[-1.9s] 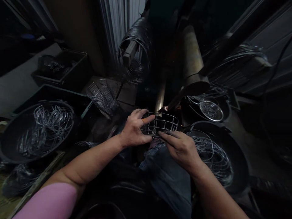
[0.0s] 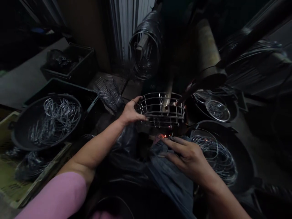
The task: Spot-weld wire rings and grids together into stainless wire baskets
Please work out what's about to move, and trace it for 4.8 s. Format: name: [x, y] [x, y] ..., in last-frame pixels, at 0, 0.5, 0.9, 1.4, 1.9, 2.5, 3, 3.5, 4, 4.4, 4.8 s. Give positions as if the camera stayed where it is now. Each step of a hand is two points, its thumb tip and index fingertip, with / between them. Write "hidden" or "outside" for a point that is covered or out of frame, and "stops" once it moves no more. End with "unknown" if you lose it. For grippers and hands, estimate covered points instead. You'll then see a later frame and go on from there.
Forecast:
round wire basket: [161, 111] [164, 131] [171, 125] [175, 117] [173, 112] [166, 122] [161, 131] [166, 127] [170, 116] [169, 114] [169, 116]
left hand: [148, 120]/[143, 98] [154, 139]/[155, 113] [158, 133]/[160, 109] [163, 122]/[162, 99] [163, 115]/[162, 93] unknown
right hand: [165, 149]/[160, 139] [165, 143]/[158, 135] [172, 135]/[164, 130] [175, 120]/[168, 118] [174, 111]/[169, 109] [168, 145]/[167, 132] [161, 140]/[157, 141] [171, 137]/[163, 131] [177, 121]/[170, 117] [176, 116]/[170, 113] [177, 120]/[169, 117]

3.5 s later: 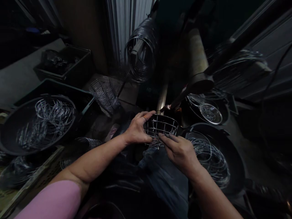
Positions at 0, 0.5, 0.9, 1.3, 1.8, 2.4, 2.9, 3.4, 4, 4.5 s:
round wire basket: [161, 130] [165, 120] [164, 117] [164, 120] [163, 115] [163, 109] [154, 134] [163, 129] [165, 119] [162, 113]
left hand: [152, 138]/[157, 113] [158, 125]/[160, 100] [158, 121]/[159, 98] [157, 124]/[160, 101] [159, 118]/[159, 95] [154, 122]/[146, 100] [147, 142]/[151, 116] [153, 136]/[159, 111] [158, 124]/[160, 100] [158, 116]/[161, 95]
right hand: [165, 140]/[158, 134] [171, 124]/[164, 120] [170, 119]/[164, 116] [170, 123]/[164, 120] [176, 116]/[172, 109] [167, 154]/[165, 138] [153, 147]/[149, 146] [164, 138]/[158, 132] [167, 122]/[162, 120] [168, 115]/[163, 113]

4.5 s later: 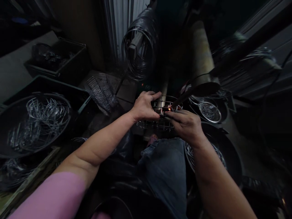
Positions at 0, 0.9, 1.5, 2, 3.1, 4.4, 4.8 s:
round wire basket: [162, 114] [157, 116] [161, 134] [168, 124] [169, 110] [152, 148] [153, 147]
left hand: [157, 117]/[162, 94] [143, 124]/[140, 100] [147, 141]/[153, 114] [154, 131]/[159, 106] [159, 114]/[157, 89] [151, 156]/[155, 123] [148, 152]/[156, 126]
right hand: [168, 116]/[164, 114] [163, 165]/[158, 153] [161, 146]/[153, 136] [169, 132]/[161, 128] [169, 136]/[166, 130] [160, 162]/[154, 156] [158, 160]/[153, 147]

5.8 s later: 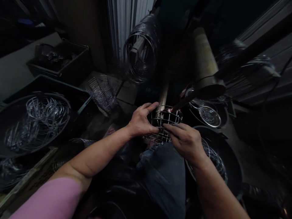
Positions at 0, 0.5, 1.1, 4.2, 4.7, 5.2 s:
round wire basket: [163, 125] [163, 119] [161, 113] hidden hidden hidden
round wire grid base: hidden hidden hidden [140, 165] [133, 163] [133, 163]
left hand: [158, 130]/[158, 103] [161, 123]/[159, 98] [162, 112]/[158, 93] unknown
right hand: [169, 129]/[162, 125] [168, 120]/[164, 117] [187, 114]/[188, 111] [161, 193]/[165, 185] [210, 206]/[208, 200] [219, 157]/[219, 155]

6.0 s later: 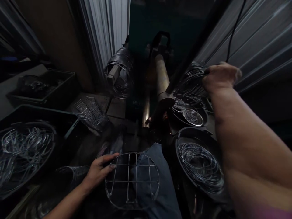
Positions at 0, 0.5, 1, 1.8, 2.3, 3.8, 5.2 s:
round wire grid base: [132, 181] [134, 180] [135, 184] [140, 171] [141, 174] [144, 169] [144, 172]
bunch of wire rings: hidden hidden hidden [202, 166] hidden [140, 187] [142, 188]
left hand: [115, 164]/[117, 155] [113, 174]/[118, 159] [115, 169]/[119, 159] [119, 170]/[122, 157] [109, 165]/[115, 158] [114, 178]/[117, 153] [112, 203]/[120, 161]
right hand: [205, 74]/[208, 73] [207, 79]/[211, 72] [209, 78]/[214, 73] [213, 161]/[206, 155] unknown

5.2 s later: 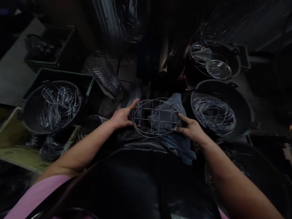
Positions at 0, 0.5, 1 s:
left hand: [134, 125]/[137, 100] [132, 114]/[133, 104] [133, 113]/[134, 96]
right hand: [173, 128]/[174, 113] [181, 108]/[181, 102] [182, 111]/[182, 104]

